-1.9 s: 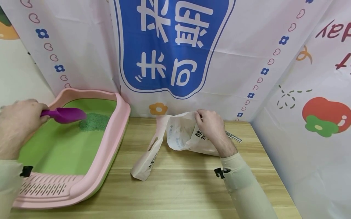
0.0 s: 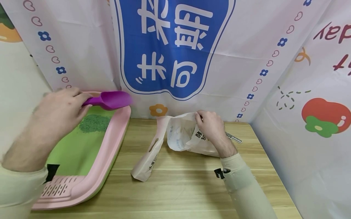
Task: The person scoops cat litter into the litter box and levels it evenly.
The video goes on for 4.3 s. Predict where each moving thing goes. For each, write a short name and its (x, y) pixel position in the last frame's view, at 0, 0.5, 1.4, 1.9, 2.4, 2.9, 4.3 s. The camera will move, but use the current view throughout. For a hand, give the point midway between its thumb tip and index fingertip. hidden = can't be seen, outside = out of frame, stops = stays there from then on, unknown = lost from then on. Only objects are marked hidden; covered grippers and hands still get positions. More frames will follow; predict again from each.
purple plastic scoop: (111, 100) (127, 105) (152, 120) (165, 128) (176, 133) (180, 137) (184, 139)
left hand: (89, 101) (106, 104) (129, 119) (146, 125) (156, 129) (165, 132) (177, 138)

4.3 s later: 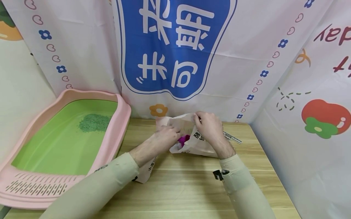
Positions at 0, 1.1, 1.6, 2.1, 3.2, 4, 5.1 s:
purple plastic scoop: (184, 139) (187, 139) (189, 139) (187, 140) (189, 132) (186, 129) (176, 128)
left hand: (177, 139) (182, 140) (183, 140) (181, 140) (177, 133) (172, 128) (156, 125)

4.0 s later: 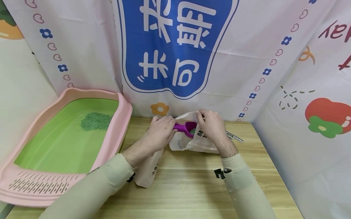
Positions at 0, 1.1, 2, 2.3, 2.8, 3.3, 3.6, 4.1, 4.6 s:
purple plastic scoop: (188, 128) (177, 127) (166, 126) (162, 126) (149, 119) (130, 111) (121, 107) (102, 102) (90, 103)
left hand: (173, 127) (157, 124) (145, 124) (141, 124) (126, 119) (108, 112) (97, 109) (78, 106) (63, 109)

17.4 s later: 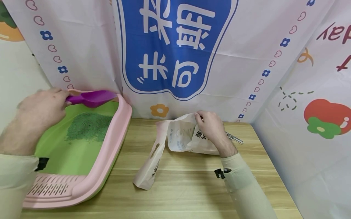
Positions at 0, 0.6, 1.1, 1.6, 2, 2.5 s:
purple plastic scoop: (95, 99) (116, 103) (131, 109) (142, 116) (148, 121) (149, 125)
left hand: (63, 101) (87, 105) (108, 111) (123, 115) (128, 120) (134, 125)

